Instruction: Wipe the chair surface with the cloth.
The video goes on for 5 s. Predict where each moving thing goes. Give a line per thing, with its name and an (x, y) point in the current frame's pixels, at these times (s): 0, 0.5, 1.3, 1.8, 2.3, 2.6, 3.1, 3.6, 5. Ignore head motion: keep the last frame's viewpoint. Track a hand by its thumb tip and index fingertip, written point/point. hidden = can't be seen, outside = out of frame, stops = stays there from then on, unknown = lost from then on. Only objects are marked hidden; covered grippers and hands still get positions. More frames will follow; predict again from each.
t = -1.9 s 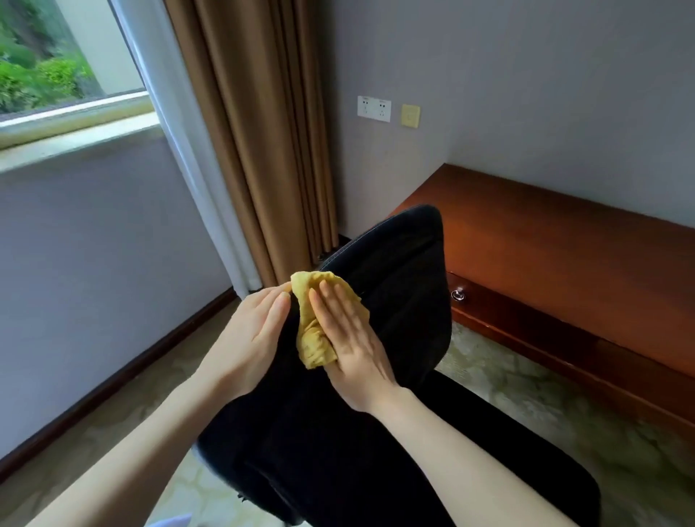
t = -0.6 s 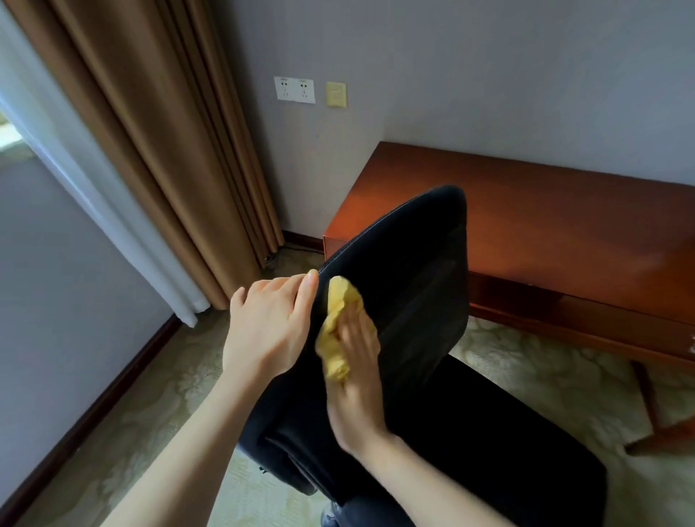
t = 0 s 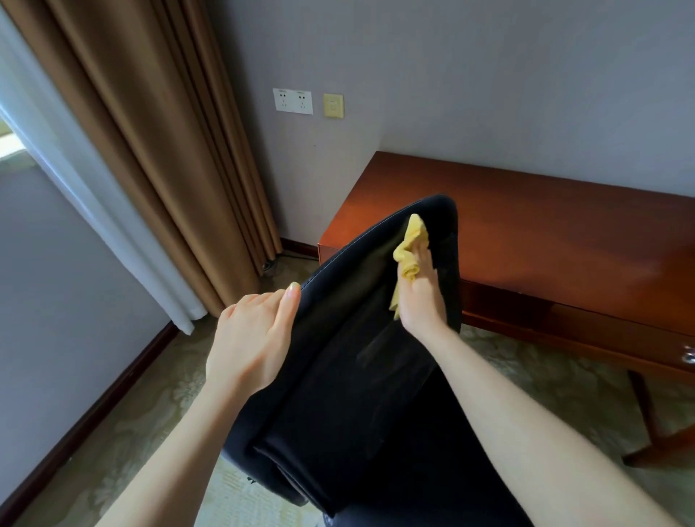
yellow cleaning cloth: (409, 261) (439, 238) (296, 344) (315, 314) (403, 232) (390, 221) (324, 288) (317, 317) (327, 273)
left hand: (289, 287)/(279, 326) (286, 283)/(276, 321) (245, 287)/(281, 320) (262, 308)/(253, 358) (280, 306)/(273, 337) (280, 303)/(284, 328) (268, 287)/(284, 320) (286, 315)/(275, 340) (236, 295)/(238, 265)
right hand: (404, 253)/(419, 225) (450, 211)/(431, 234) (279, 370)/(280, 319) (301, 298)/(300, 272) (400, 195)/(399, 193) (354, 211)/(372, 216) (279, 312)/(291, 264) (294, 319)/(289, 276) (310, 252)/(318, 255)

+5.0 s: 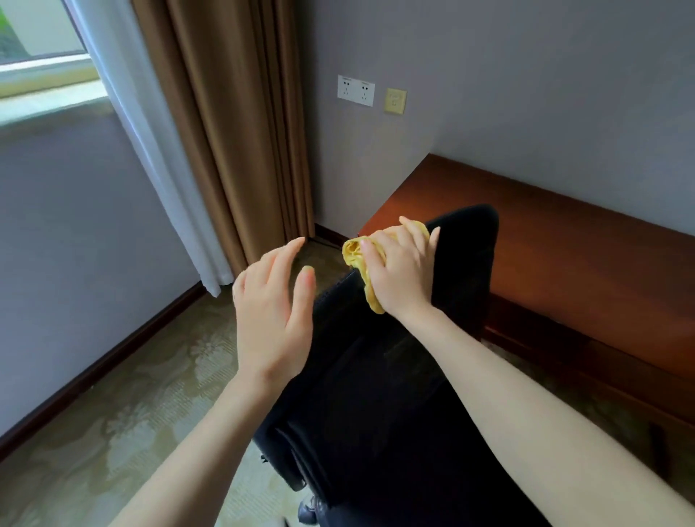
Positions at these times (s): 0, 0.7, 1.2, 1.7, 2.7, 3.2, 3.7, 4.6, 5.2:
yellow cleaning cloth: (377, 261) (277, 368) (318, 331) (426, 237) (322, 291) (300, 313) (306, 342) (450, 272) (450, 279)
left hand: (305, 262)/(303, 235) (310, 465)/(211, 363) (307, 433)/(256, 338) (325, 366)/(289, 318) (284, 374)/(283, 328) (285, 379)/(267, 367) (264, 333)/(254, 293) (414, 260)/(431, 222) (448, 260)/(469, 234)
right hand: (367, 237)/(370, 242) (238, 377)/(249, 357) (305, 310)/(315, 285) (429, 205)/(436, 221) (294, 271)/(314, 276) (259, 330)/(271, 304) (289, 361)/(258, 352) (446, 259)/(475, 255) (439, 274)/(465, 257)

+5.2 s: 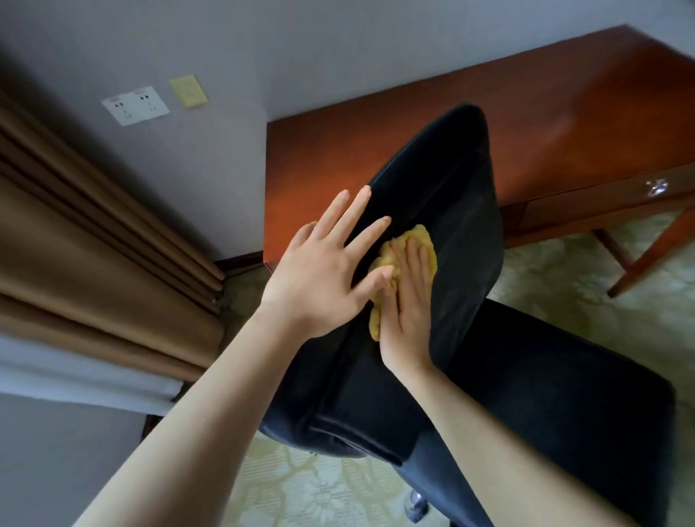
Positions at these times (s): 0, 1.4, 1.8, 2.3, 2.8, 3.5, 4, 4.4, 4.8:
yellow cleaning cloth: (403, 272) (357, 403) (389, 316) (457, 189) (433, 234) (363, 425) (406, 307) (433, 222) (445, 206)
left hand: (391, 263)/(386, 210) (391, 260)/(387, 220) (385, 263)/(385, 225) (382, 253)/(385, 221) (373, 252)/(380, 223) (370, 266)/(376, 238) (378, 304)/(377, 263) (374, 301)/(374, 262) (377, 306)/(369, 274)
right hand: (389, 276)/(399, 235) (343, 407)/(375, 369) (376, 301)/(400, 265) (451, 177)/(468, 161) (423, 228)/(441, 203) (346, 428)/(359, 385) (395, 295)/(412, 258) (421, 213)/(437, 184) (438, 191)/(448, 179)

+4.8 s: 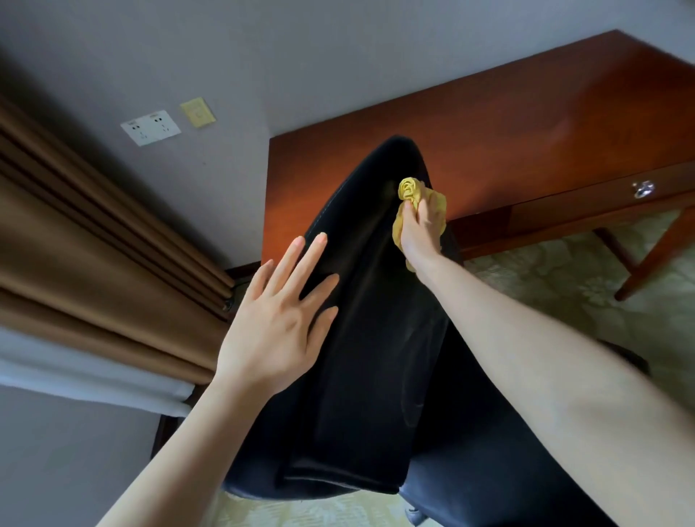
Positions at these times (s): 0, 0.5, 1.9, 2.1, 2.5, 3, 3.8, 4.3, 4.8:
yellow cleaning cloth: (417, 215) (354, 345) (447, 226) (428, 259) (377, 374) (336, 382) (414, 208) (409, 228) (377, 404)
left hand: (332, 306)/(333, 278) (340, 311)/(342, 279) (343, 317)/(345, 281) (343, 316)/(344, 279) (348, 321)/(352, 282) (349, 316)/(354, 273) (342, 286)/(342, 250) (325, 272)/(338, 245) (325, 296)/(351, 254)
right hand: (408, 201)/(421, 189) (336, 357)/(352, 317) (445, 210)/(451, 207) (418, 246)/(422, 233) (363, 373)/(382, 338) (319, 379)/(335, 336) (402, 200)/(413, 174) (400, 218)/(417, 200) (369, 397)/(382, 370)

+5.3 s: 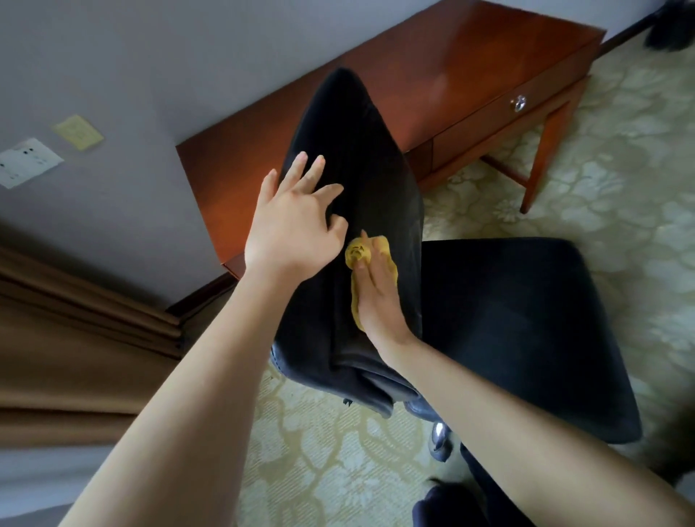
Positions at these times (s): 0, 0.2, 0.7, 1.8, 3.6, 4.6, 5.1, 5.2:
yellow cleaning cloth: (369, 272) (367, 278) (411, 283) (408, 228) (416, 274) (400, 132) (421, 249) (419, 263)
left hand: (336, 208)/(342, 177) (341, 207)/(344, 174) (399, 257)/(396, 215) (388, 247)/(365, 205) (386, 249)/(366, 211) (392, 153)/(377, 125) (392, 158)/(372, 131) (392, 158)/(372, 131)
right hand: (359, 257)/(357, 228) (354, 282)/(358, 243) (404, 271)/(405, 258) (400, 225)/(404, 209) (414, 270)/(415, 272) (392, 123)/(399, 110) (418, 246)/(419, 246) (416, 257)/(413, 256)

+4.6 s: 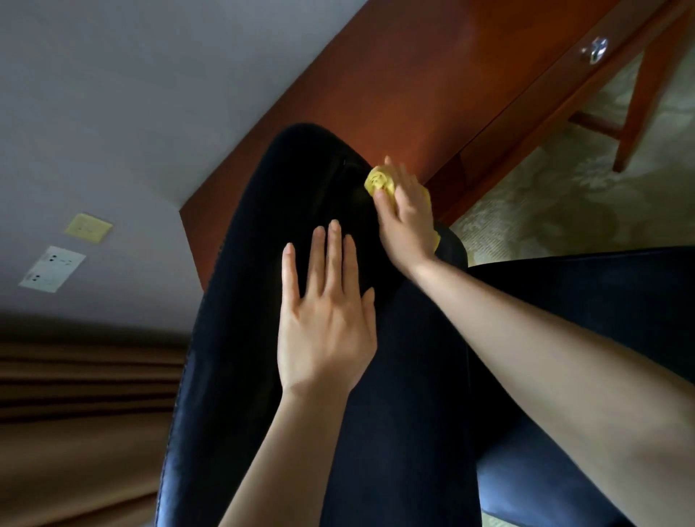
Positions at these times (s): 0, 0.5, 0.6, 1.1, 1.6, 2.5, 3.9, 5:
yellow cleaning cloth: (393, 196) (460, 327) (459, 357) (396, 264) (398, 177) (435, 322) (460, 392) (468, 289)
left hand: (370, 281)/(342, 232) (371, 289)/(337, 241) (371, 289)/(337, 241) (373, 289)/(341, 233) (369, 287)/(352, 239) (404, 289)/(397, 244) (414, 287)/(408, 239) (410, 285)/(406, 237)
right hand: (376, 189)/(387, 160) (455, 328)/(459, 318) (452, 354)/(450, 341) (376, 261)/(379, 222) (393, 175)/(381, 177) (422, 314)/(428, 282) (453, 379)/(445, 358) (462, 282)/(456, 286)

